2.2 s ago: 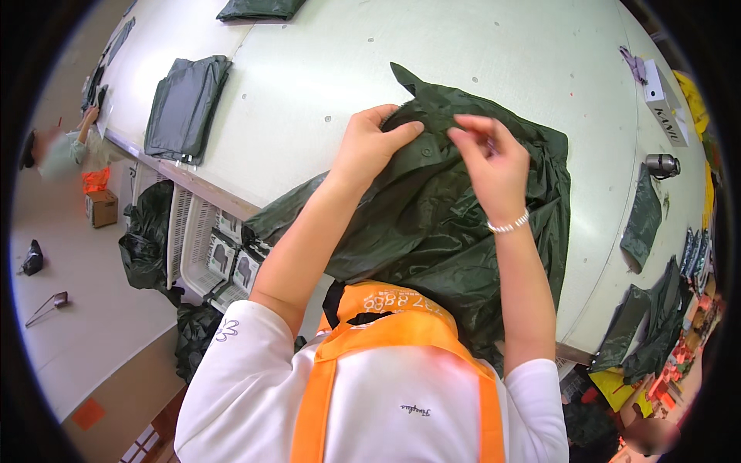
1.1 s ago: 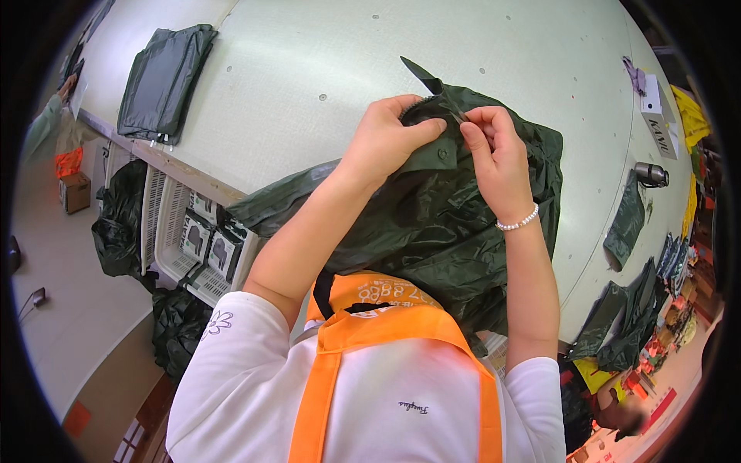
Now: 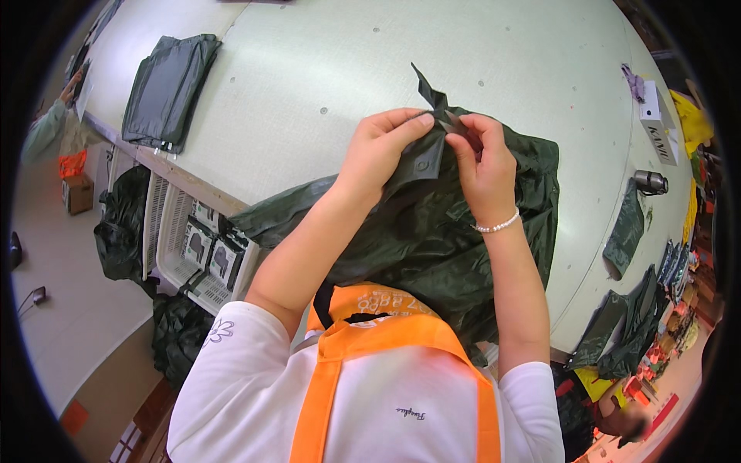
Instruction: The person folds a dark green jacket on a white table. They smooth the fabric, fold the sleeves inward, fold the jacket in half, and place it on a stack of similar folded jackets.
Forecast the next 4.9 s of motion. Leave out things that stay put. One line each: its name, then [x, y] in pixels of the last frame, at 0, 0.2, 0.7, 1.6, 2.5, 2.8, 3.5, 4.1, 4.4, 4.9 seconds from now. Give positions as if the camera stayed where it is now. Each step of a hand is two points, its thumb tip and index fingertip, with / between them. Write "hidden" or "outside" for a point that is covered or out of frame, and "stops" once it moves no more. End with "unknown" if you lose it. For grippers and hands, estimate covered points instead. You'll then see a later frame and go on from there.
dark green jacket: [438, 222] [435, 224] [450, 230] [448, 234] [468, 215] [460, 222] [466, 234] [452, 378] [433, 434] outside
small pink thread snips: [459, 128] [459, 129] [481, 115] [478, 159] [569, 210] [559, 184] [583, 300] stops
left hand: [425, 120]/[434, 120] [427, 126]/[436, 126] [447, 151]/[438, 142] [442, 160]/[445, 154] [448, 129]/[445, 81] [507, 210]/[522, 172] [531, 207]/[492, 175] outside/[463, 456] outside [363, 460]/outside
right hand: [446, 136]/[464, 122] [448, 138]/[463, 127] [459, 126]/[468, 117] [467, 160]/[478, 154] [557, 200]/[561, 198] [547, 181]/[551, 183] [511, 242]/[531, 230] [464, 304]/[471, 286] [483, 401]/[482, 396] outside

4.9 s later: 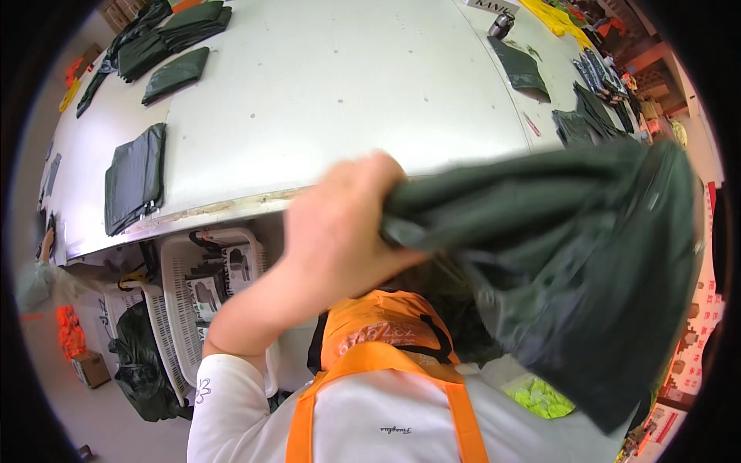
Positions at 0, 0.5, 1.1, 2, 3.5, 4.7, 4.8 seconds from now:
dark green jacket: [562, 260] [376, 59] [336, 109] [348, 94] [377, 62] [383, 63] [383, 63]
small pink thread snips: [531, 124] [531, 124] [531, 124] [531, 124] [465, 80] stops
left hand: [417, 237]/[394, 180] outside [317, 139]/[299, 118] [380, 140]/[401, 119] [439, 88]/[436, 92] [444, 82]/[444, 86] [444, 80]/[443, 84]
right hand: [667, 165]/[659, 144] outside [379, 122]/[381, 98] [434, 127]/[425, 138] [447, 92]/[446, 89] [460, 84]/[463, 84] [461, 86]/[465, 85]

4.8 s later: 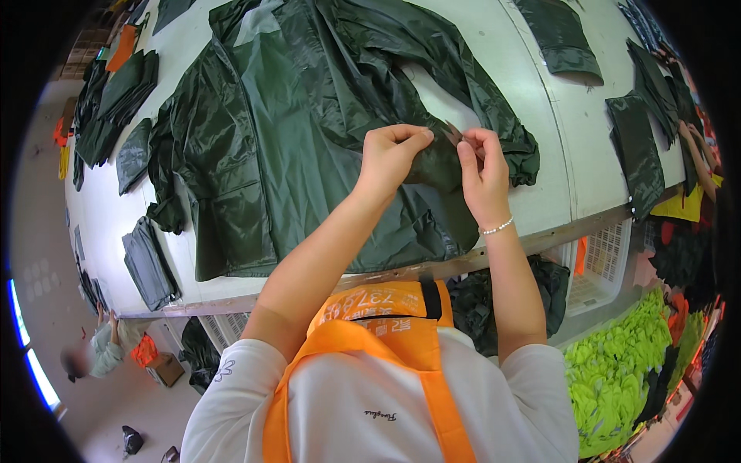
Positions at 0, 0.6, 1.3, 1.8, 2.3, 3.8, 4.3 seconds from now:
dark green jacket: [318, 133] [322, 135] [335, 136] [315, 139] [325, 142] [329, 148] [331, 151]
small pink thread snips: [459, 135] [454, 137] [541, 162] [499, 138] [470, 138] [469, 156] [486, 139]
left hand: [427, 133]/[429, 135] [435, 137]/[434, 135] [375, 245]/[371, 203] [383, 158]/[406, 150] [441, 183]/[432, 162] [443, 161]/[435, 157] [450, 164]/[439, 148]
right hand: [457, 145]/[466, 136] [455, 143]/[466, 136] [522, 149]/[535, 137] [480, 138]/[467, 132] [450, 147]/[447, 143] [464, 161]/[467, 154] [470, 154]/[471, 146]

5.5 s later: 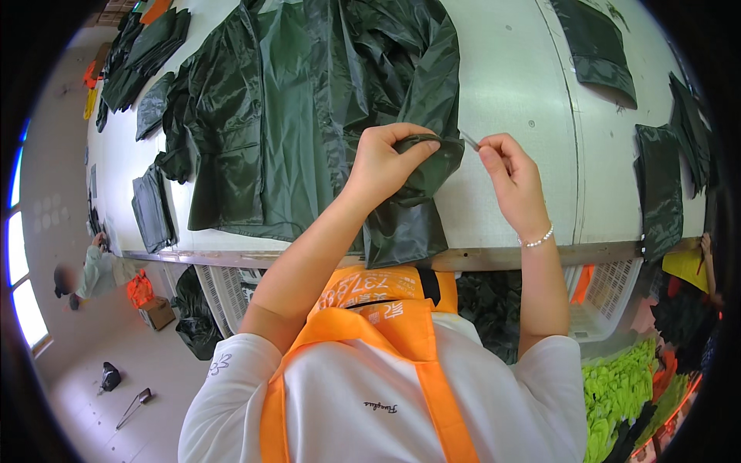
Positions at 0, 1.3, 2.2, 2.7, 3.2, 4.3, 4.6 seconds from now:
dark green jacket: [313, 119] [317, 119] [311, 122] [314, 126] [319, 144] [318, 161] [321, 158]
small pink thread snips: [474, 145] [465, 155] [508, 133] [552, 171] [555, 215] [487, 218] [499, 225]
left hand: [433, 148]/[430, 140] [436, 154]/[436, 147] [401, 113]/[397, 107] [427, 140]/[409, 149] [423, 177]/[417, 163] [449, 218]/[440, 218] [452, 218]/[445, 220]
right hand: [478, 153]/[481, 156] [457, 161]/[467, 148] [452, 132]/[466, 145] [520, 167]/[529, 178] [526, 201]/[539, 213] [484, 226]/[492, 221] [473, 227]/[480, 211]

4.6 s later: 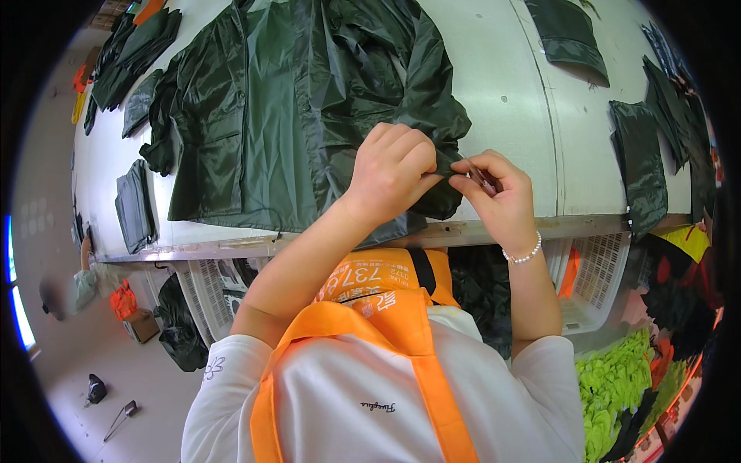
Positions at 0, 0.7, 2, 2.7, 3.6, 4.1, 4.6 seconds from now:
dark green jacket: [301, 116] [304, 116] [272, 123] [290, 116] [272, 118] [278, 116] [205, 133]
small pink thread snips: [479, 177] [480, 183] [462, 189] [469, 176] [390, 169] hidden hidden
left hand: [431, 175]/[424, 169] [433, 175]/[422, 168] [403, 180]/[383, 174] [424, 171]/[398, 169] [362, 196]/[353, 166] [248, 223]/[238, 204] [177, 187]/[172, 182]
right hand: [454, 181]/[459, 164] [474, 188]/[478, 179] [426, 189]/[431, 184] [465, 185]/[470, 178] [371, 163]/[359, 158] [375, 179]/[380, 171] [195, 180]/[199, 167]

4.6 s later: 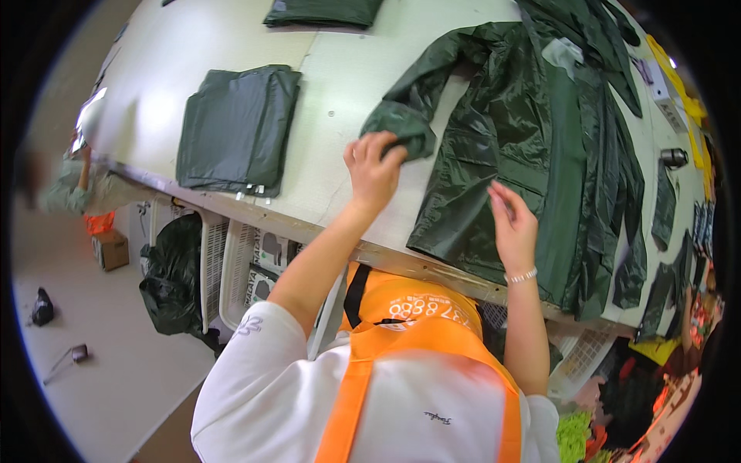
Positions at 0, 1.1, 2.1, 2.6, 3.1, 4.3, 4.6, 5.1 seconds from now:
dark green jacket: [538, 168] [524, 172] [517, 167] [516, 175] [521, 181] [532, 187] stops
small pink thread snips: hidden [464, 173] [469, 163] [464, 181] [459, 203] [467, 186] stops
left hand: [396, 161]/[400, 151] [420, 174]/[418, 177] [351, 253]/[350, 254] [335, 287]/[334, 290] [422, 202]/[420, 178] [449, 168]/[449, 165] [448, 168]/[448, 165] [445, 173]/[444, 171]
right hand: [494, 198]/[495, 184] [456, 182]/[468, 167] [457, 161]/[464, 155] [448, 185]/[457, 175] [447, 205]/[457, 189] [472, 182]/[463, 193] [465, 181]/[456, 196] [464, 179]/[457, 192]

